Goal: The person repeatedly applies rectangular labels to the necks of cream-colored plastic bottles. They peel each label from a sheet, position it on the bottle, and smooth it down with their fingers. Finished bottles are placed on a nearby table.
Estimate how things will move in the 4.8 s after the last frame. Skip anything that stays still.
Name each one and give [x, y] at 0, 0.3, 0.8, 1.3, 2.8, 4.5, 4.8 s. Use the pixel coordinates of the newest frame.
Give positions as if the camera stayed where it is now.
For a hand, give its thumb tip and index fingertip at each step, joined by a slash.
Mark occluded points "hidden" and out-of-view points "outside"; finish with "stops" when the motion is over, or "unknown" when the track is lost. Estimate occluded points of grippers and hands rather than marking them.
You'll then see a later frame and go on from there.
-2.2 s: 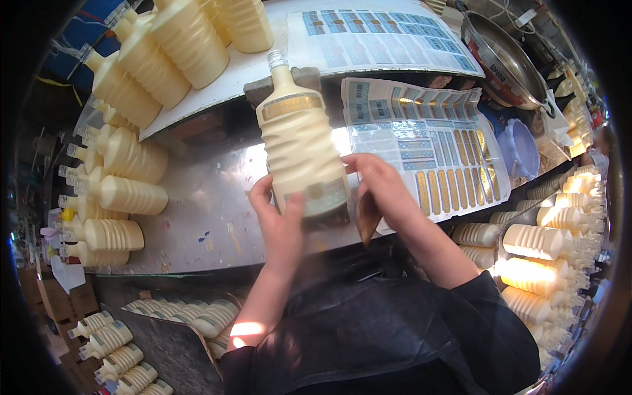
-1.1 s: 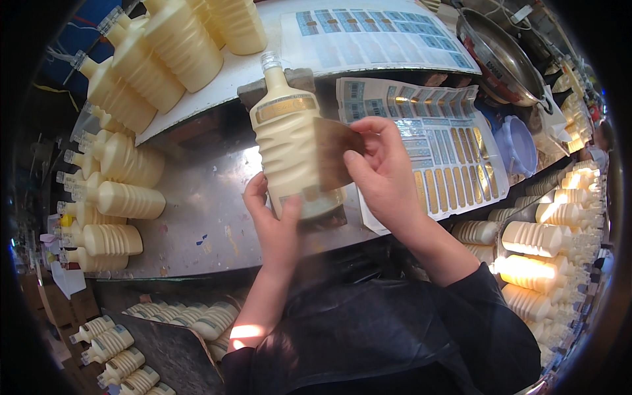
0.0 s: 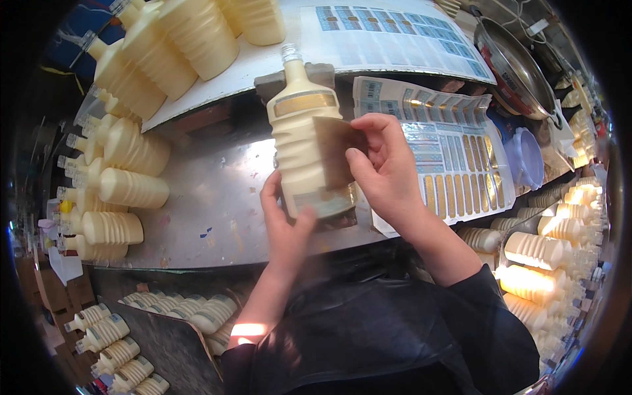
cream ribbed bottle: [307, 146] [310, 144] [319, 140] [309, 145] stops
brown scraper card: [336, 150] [353, 146] [390, 204] [389, 229] [368, 233] stops
left hand: [312, 208]/[277, 171] [329, 217]/[284, 174] [340, 208]/[291, 172] [325, 211]/[284, 171] [327, 197]/[276, 162] [295, 192]/[279, 163] [295, 191]/[278, 165]
right hand: [351, 153]/[353, 123] [364, 143]/[360, 116] [372, 160]/[350, 167] [371, 192]/[348, 167] [338, 193]/[341, 173] [338, 184]/[344, 173] [340, 185]/[343, 172]

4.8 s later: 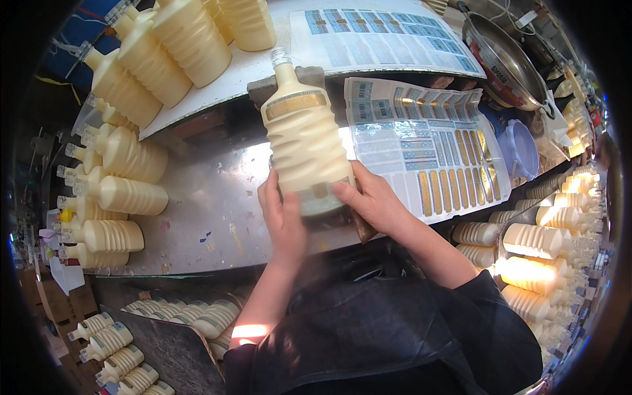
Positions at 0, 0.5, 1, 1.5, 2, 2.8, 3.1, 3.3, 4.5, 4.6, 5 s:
brown scraper card: [363, 227] [363, 223] [369, 223] [329, 203] [362, 199] [362, 216] [361, 216] [362, 218] [338, 211] [335, 210] [319, 209]
left hand: [291, 192]/[274, 168] [285, 190]/[272, 164] [302, 187]/[272, 161] [287, 193]/[272, 164] [277, 190]/[275, 165] [292, 191]/[277, 168] [279, 192]/[275, 167] [287, 191]/[278, 167] [319, 203]/[283, 171] stops
right hand: [334, 185]/[338, 172] [336, 183]/[338, 171] [339, 184]/[333, 168] [334, 201]/[337, 179] [364, 183]/[364, 170] [338, 177]/[334, 166] [340, 178]/[338, 159] [336, 184]/[340, 166] [350, 233]/[336, 225] [357, 219]/[346, 207] [336, 218]/[334, 205]

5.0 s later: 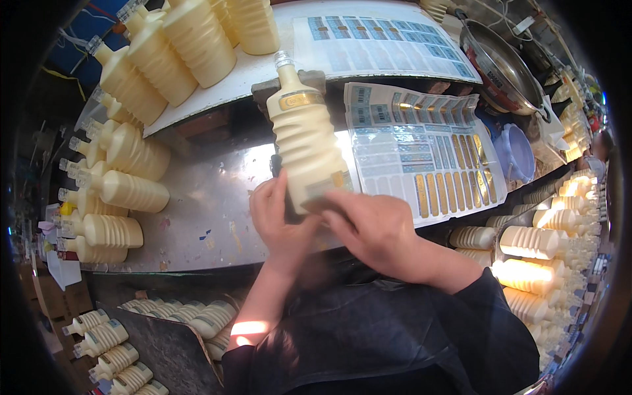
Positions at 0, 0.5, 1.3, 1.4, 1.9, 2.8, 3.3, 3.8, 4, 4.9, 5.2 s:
brown scraper card: [318, 205] [353, 196] [349, 199] [322, 204] [356, 197] [325, 209] [356, 195] [423, 203] [421, 225] hidden hidden
blue patterned label strip: hidden hidden hidden hidden hidden hidden hidden hidden hidden [397, 179] [387, 199]
left hand: [320, 205]/[287, 172] [319, 207]/[289, 172] [289, 188]/[268, 168] [289, 187]/[269, 169] [276, 190]/[272, 170] [306, 202]/[283, 174] [299, 205]/[273, 169] [310, 204]/[318, 168] [312, 207]/[320, 171] [362, 231]/[371, 229] [366, 239]/[368, 229]
right hand: [335, 214]/[333, 202] [357, 192]/[360, 173] [355, 190]/[356, 173] [338, 201]/[336, 182] [365, 181]/[365, 171] [327, 203]/[324, 190] [367, 180]/[364, 163] [423, 184]/[414, 183] [415, 187]/[408, 198] [393, 216]/[386, 191] [382, 241]/[382, 214]

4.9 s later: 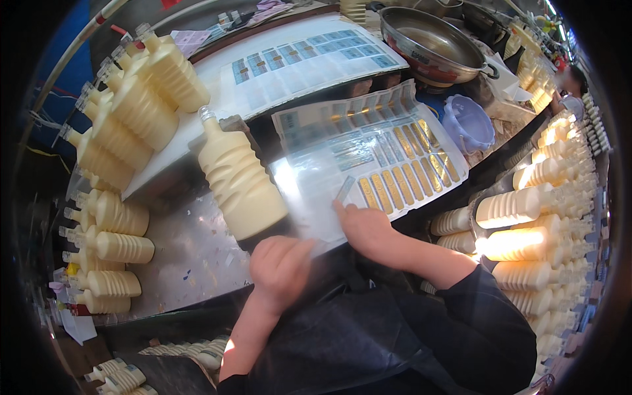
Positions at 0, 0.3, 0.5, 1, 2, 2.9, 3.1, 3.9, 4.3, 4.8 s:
brown scraper card: hidden hidden hidden hidden [268, 179] [288, 170] [277, 180] [288, 174] [285, 194] [291, 188]
blue patterned label strip: [346, 189] [339, 210] [346, 220] [318, 221] [229, 161] [235, 166] [233, 166] [232, 165] [235, 162] [239, 159]
left hand: [305, 246]/[309, 242] [317, 252]/[318, 243] [326, 250]/[328, 250] [317, 236]/[325, 231] [207, 164]/[213, 161] [209, 171]/[209, 166] [210, 171]/[209, 165] [220, 183]/[208, 166] [239, 191]/[211, 170] [244, 183]/[212, 166]
right hand: [351, 224]/[338, 203] [346, 250]/[339, 225] [354, 247]/[348, 235] [333, 249]/[319, 220] [241, 145]/[249, 150] [258, 136]/[258, 139] [248, 145]/[254, 146] [260, 139]/[252, 144] [266, 155]/[255, 143] [269, 151]/[262, 142]

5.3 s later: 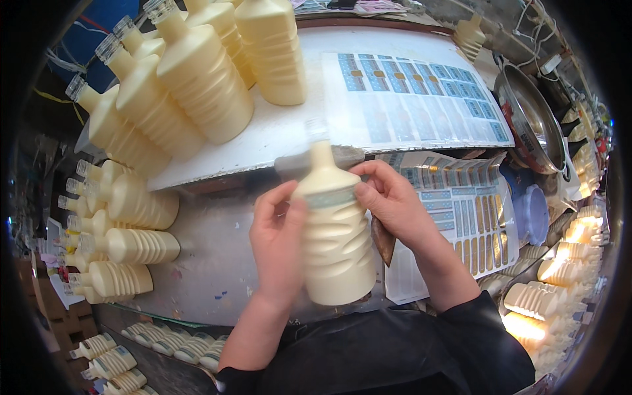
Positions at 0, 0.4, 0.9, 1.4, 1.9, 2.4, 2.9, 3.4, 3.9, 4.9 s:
brown scraper card: [383, 239] [379, 242] [380, 227] [317, 196] [336, 145] [360, 155] [362, 154] [379, 227] [372, 236] [318, 150]
blue patterned label strip: [330, 198] [329, 199] [331, 198] [327, 198] [323, 199] [332, 199] [328, 198] [329, 198] [325, 200] [310, 201]
left hand: [301, 201]/[295, 185] [304, 201]/[293, 184] [302, 203]/[292, 184] [298, 210]/[292, 183] [290, 203]/[295, 184] [309, 199]/[292, 184] [295, 195]/[295, 182] [322, 199]/[295, 179] [319, 198]/[296, 181] [342, 253]/[294, 200]
right hand: [353, 187]/[351, 177] [349, 190]/[350, 179] [375, 174]/[360, 173] [346, 205]/[330, 173] [342, 168]/[344, 126] [370, 162]/[375, 134] [374, 161]/[380, 130] [361, 174]/[353, 173] [345, 188]/[346, 178] [327, 165]/[330, 129]

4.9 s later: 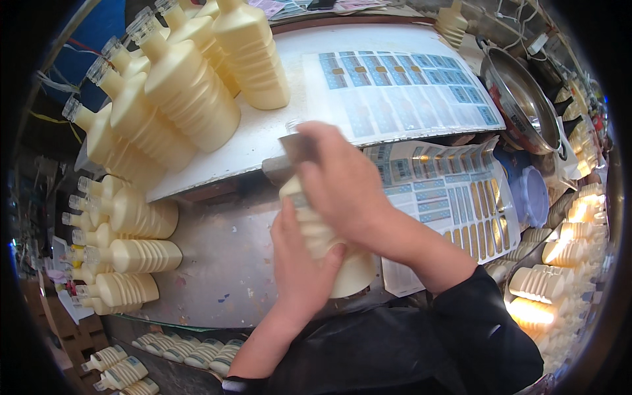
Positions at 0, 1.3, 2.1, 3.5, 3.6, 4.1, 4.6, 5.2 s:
brown scraper card: [297, 151] [279, 146] [346, 146] [379, 253] [368, 246] [371, 239] stops
blue patterned label strip: [298, 200] hidden [314, 193] [303, 212] [308, 212] [318, 201] stops
left hand: [335, 250]/[282, 201] [345, 285]/[327, 253] [278, 200]/[289, 191] [257, 203]/[291, 188] [264, 201]/[292, 186] [281, 192]/[302, 188] [286, 193]/[303, 189] [288, 195]/[302, 185]
right hand: [307, 164]/[307, 129] [297, 159]/[294, 127] [353, 147]/[357, 114] [336, 208]/[331, 182] [332, 197]/[332, 180] [332, 187]/[334, 178] stops

